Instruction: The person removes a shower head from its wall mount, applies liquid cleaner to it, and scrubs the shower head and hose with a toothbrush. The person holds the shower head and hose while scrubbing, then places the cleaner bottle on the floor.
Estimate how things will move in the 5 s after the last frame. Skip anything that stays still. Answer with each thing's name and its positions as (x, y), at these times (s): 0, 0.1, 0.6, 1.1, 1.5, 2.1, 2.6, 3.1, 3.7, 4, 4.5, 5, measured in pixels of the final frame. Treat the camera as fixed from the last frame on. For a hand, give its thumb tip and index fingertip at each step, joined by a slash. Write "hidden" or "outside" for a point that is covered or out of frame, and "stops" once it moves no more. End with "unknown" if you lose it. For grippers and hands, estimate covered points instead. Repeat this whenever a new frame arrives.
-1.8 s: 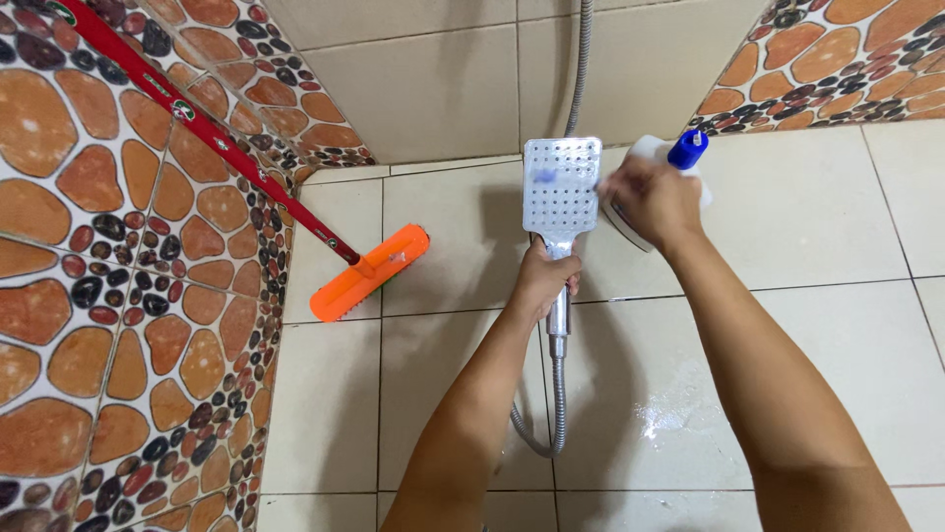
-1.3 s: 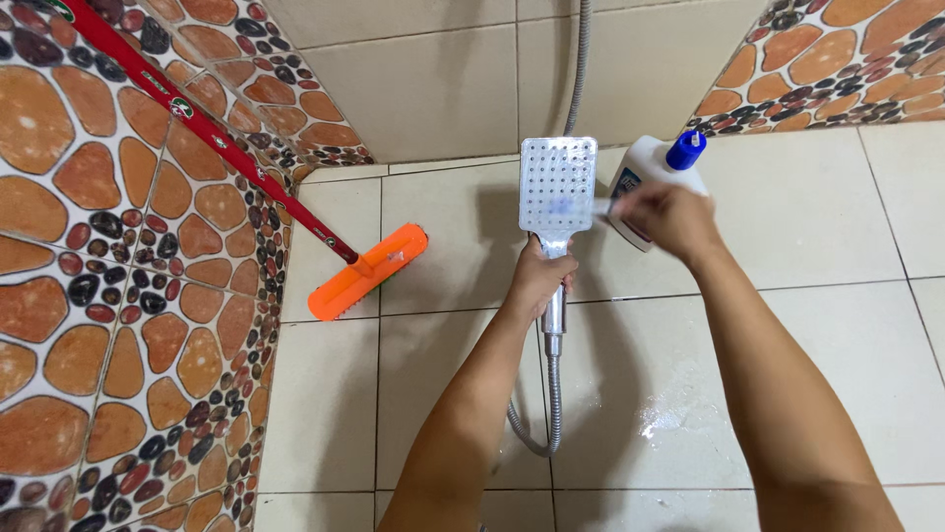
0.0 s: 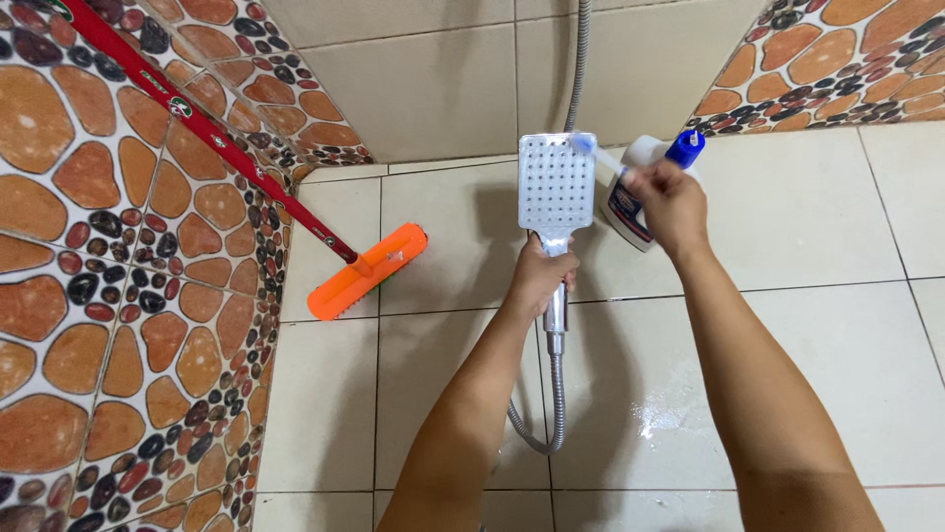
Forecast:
chrome shower head with metal hose: (555, 204) (545, 202) (526, 200) (493, 205) (477, 198) (452, 149) (470, 128) (487, 121) (486, 126) stops
white and blue toothbrush: (613, 164) (603, 202) (598, 240) (615, 276) (596, 270) (581, 239) (563, 242) (592, 233) (584, 240) (587, 241) (589, 242) (604, 233)
left hand: (576, 261)/(567, 240) (568, 257)/(559, 236) (554, 247)/(543, 232) (523, 229)/(520, 221) (519, 224)/(514, 217) (515, 206)/(527, 217) (507, 198)/(532, 194) (522, 202)/(545, 193) (512, 204)/(537, 193) stops
right hand: (629, 182)/(636, 186) (620, 210)/(625, 212) (616, 244)/(620, 252) (588, 307)/(592, 313) (573, 313)/(571, 298) (590, 263)/(578, 255) (582, 248)/(579, 234) (596, 244)/(595, 229) (593, 250)/(593, 235) (594, 251)/(593, 237) (594, 251)/(592, 237) (611, 241)/(610, 226)

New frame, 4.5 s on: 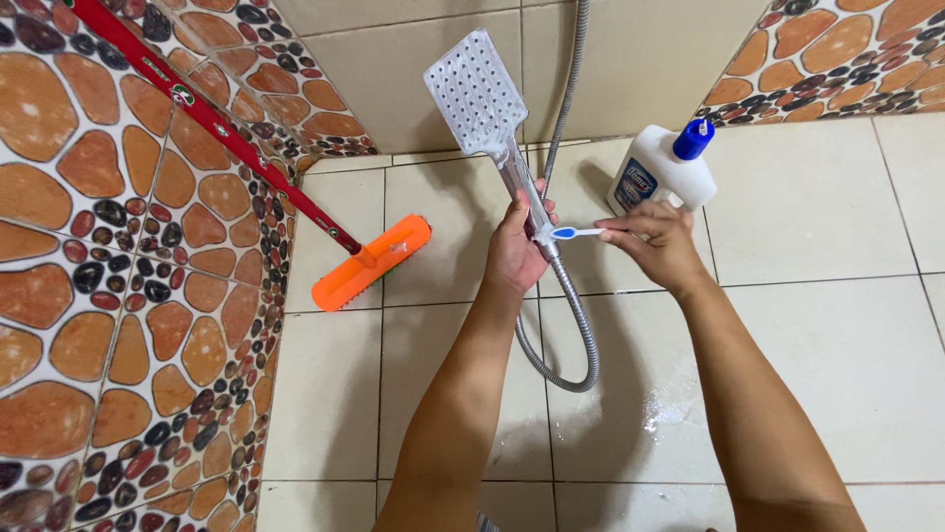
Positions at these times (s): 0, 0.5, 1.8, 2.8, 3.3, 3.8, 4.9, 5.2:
chrome shower head with metal hose: (484, 118) (489, 116) (490, 123) (486, 120) (488, 129) (493, 78) (474, 75) (461, 135)
white and blue toothbrush: (594, 232) (609, 223) (582, 235) (601, 218) outside hidden outside outside
left hand: (517, 194)/(542, 184) (516, 192)/(538, 178) (501, 187)/(537, 179) (501, 187)/(532, 176) (528, 192)/(537, 194) (544, 140)/(552, 141) (548, 120)/(549, 124) (525, 165)/(529, 167)
right hand: (598, 242)/(596, 227) (616, 231)/(615, 216) (588, 245)/(585, 228) (609, 224)/(605, 216) outside unknown

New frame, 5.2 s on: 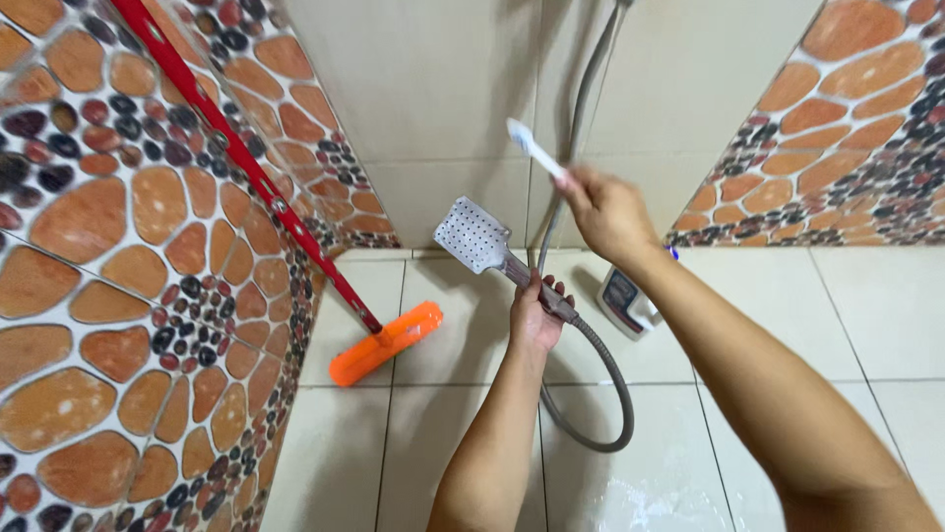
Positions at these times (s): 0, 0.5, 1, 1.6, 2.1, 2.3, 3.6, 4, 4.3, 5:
chrome shower head with metal hose: (484, 247) (481, 256) (475, 239) (467, 250) (485, 252) (492, 246) (486, 241) (442, 276) (432, 302) (458, 305)
white and blue toothbrush: (546, 161) (580, 234) (579, 287) (582, 284) (570, 303) (571, 303) (584, 312) (600, 289) (587, 313) (583, 270)
left hand: (534, 273)/(537, 274) (527, 286)/(530, 278) (528, 271)/(530, 259) (525, 274)/(528, 271) (532, 278)/(533, 285) (531, 273)/(535, 285) (520, 271)/(526, 260) (512, 276)/(490, 272) (510, 284)/(475, 285) (497, 278)/(488, 282)
right hand: (570, 175)/(574, 173) (588, 255)/(582, 253) (596, 293)/(592, 281) (593, 294)/(590, 287) (589, 306)/(582, 296) (590, 306)/(583, 296) (590, 318)/(583, 313) (610, 310)/(607, 301) (593, 337)/(594, 318) (579, 299)/(594, 283)

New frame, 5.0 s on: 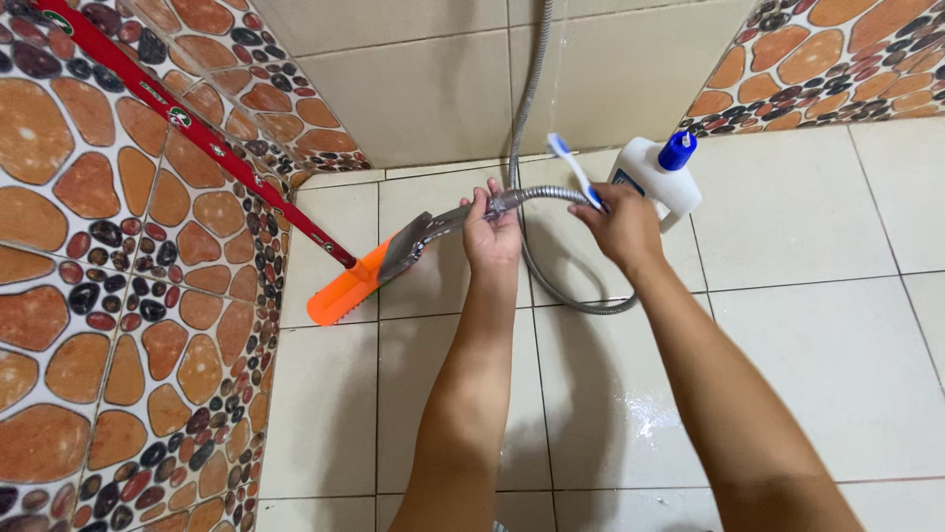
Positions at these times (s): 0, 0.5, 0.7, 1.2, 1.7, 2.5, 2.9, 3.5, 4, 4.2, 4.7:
chrome shower head with metal hose: (431, 228) (471, 154) (481, 132) (477, 120) (474, 103) (469, 92) (472, 91) (463, 81) (488, 71) (489, 65) (496, 63)
white and blue toothbrush: (577, 171) (569, 54) (579, 40) (597, 90) (591, 91) (588, 113) (595, 114) (640, 99) (611, 63) (597, 47) (595, 67)
left hand: (477, 192)/(467, 197) (498, 100)/(507, 95) (521, 78)/(528, 72) (519, 54)/(524, 37) (512, 39)/(524, 18) (514, 53)/(521, 49) (523, 59)/(525, 58) (497, 56)/(503, 62) (530, 56)/(532, 57) (527, 57)/(526, 51) (525, 55)/(535, 56)
right hand: (573, 208)/(591, 186) (566, 111)/(571, 100) (580, 88)/(586, 73) (596, 124)/(600, 99) (592, 129)/(594, 108) (593, 138)/(589, 121) (597, 142)/(590, 128) (604, 143)/(618, 121) (571, 115)/(573, 104) (604, 93)/(591, 89) (612, 74)/(615, 75)

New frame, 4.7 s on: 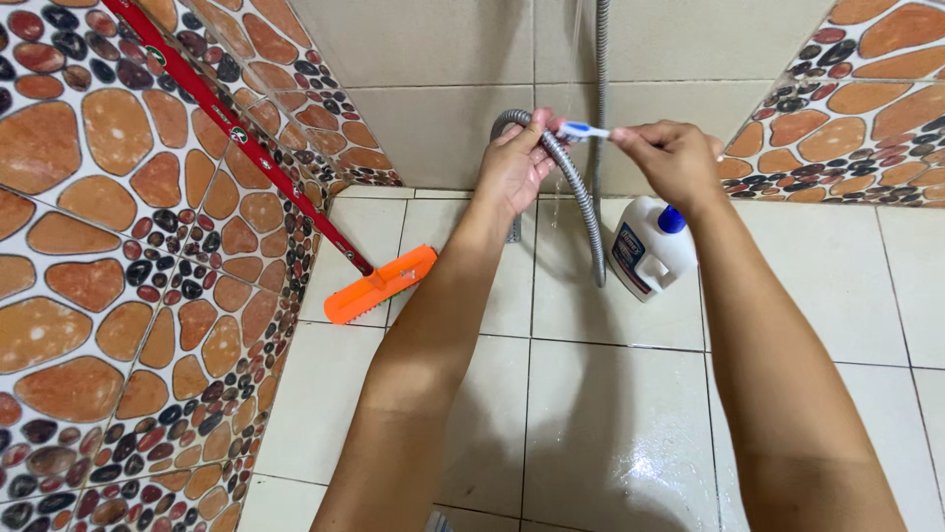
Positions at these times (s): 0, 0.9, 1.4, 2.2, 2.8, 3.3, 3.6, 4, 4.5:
chrome shower head with metal hose: (512, 117) (541, 142) (550, 150) (533, 141) (543, 135) (507, 120) (503, 127) stops
white and blue toothbrush: (598, 133) (584, 145) (580, 146) (595, 188) (607, 139) (582, 176) (588, 178) (560, 162) (592, 178)
left hand: (538, 113)/(550, 113) (526, 112)/(546, 112) (536, 120)/(542, 113) (523, 113)/(511, 95) (537, 99)/(542, 93) (555, 120)/(537, 115) (549, 113)/(539, 112) (538, 105)/(542, 86) (531, 100)/(549, 90)
right hand: (611, 142)/(617, 142) (592, 150)/(591, 156) (599, 156)/(599, 156) (590, 212)/(592, 202) (585, 172)/(582, 158) (570, 215)/(582, 187) (569, 210)/(583, 182) (564, 213)/(577, 185) (573, 212)/(587, 186)

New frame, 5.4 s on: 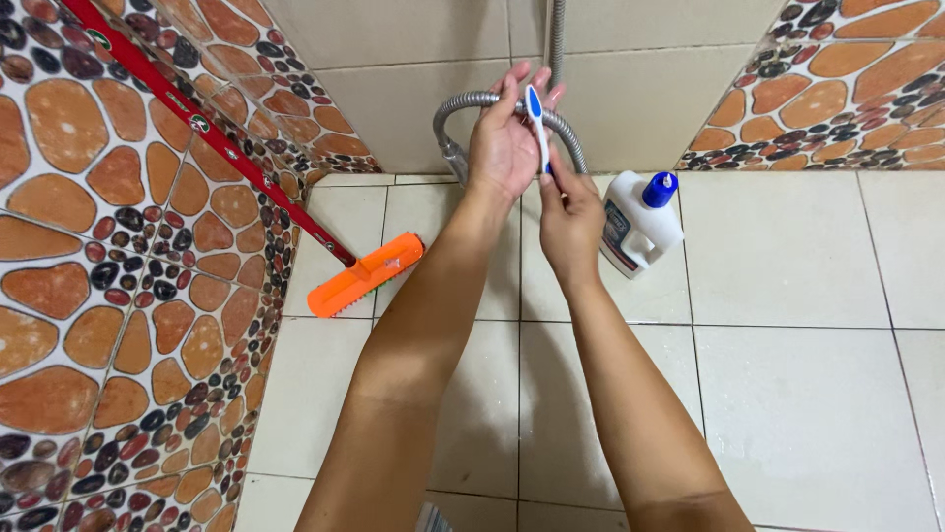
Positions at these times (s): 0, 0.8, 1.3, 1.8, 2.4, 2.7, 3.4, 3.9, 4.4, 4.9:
chrome shower head with metal hose: (475, 99) (476, 104) (477, 106) (510, 112) (512, 76) (497, 71) (485, 81) (488, 85) (490, 88) (476, 98)
white and blue toothbrush: (540, 133) (541, 146) (570, 154) (614, 164) (584, 88) (560, 143) (556, 139) (570, 179) (576, 162) (581, 167)
left hand: (502, 83)/(522, 69) (520, 76)/(533, 87) (511, 71)/(522, 95) (491, 70)/(501, 84) (531, 82)/(535, 71) (518, 79)/(518, 67) (533, 90)/(517, 83) (528, 75)/(521, 83) (522, 79)/(513, 86) (518, 96)/(504, 92)
right hand: (556, 187)/(565, 159) (553, 194)/(563, 165) (563, 193)/(572, 167) (581, 193)/(595, 176) (569, 133)/(574, 110) (564, 182)/(568, 157) (558, 189)/(566, 162) (571, 206)/(577, 182) (573, 196)/(576, 172) (571, 199)/(573, 180)

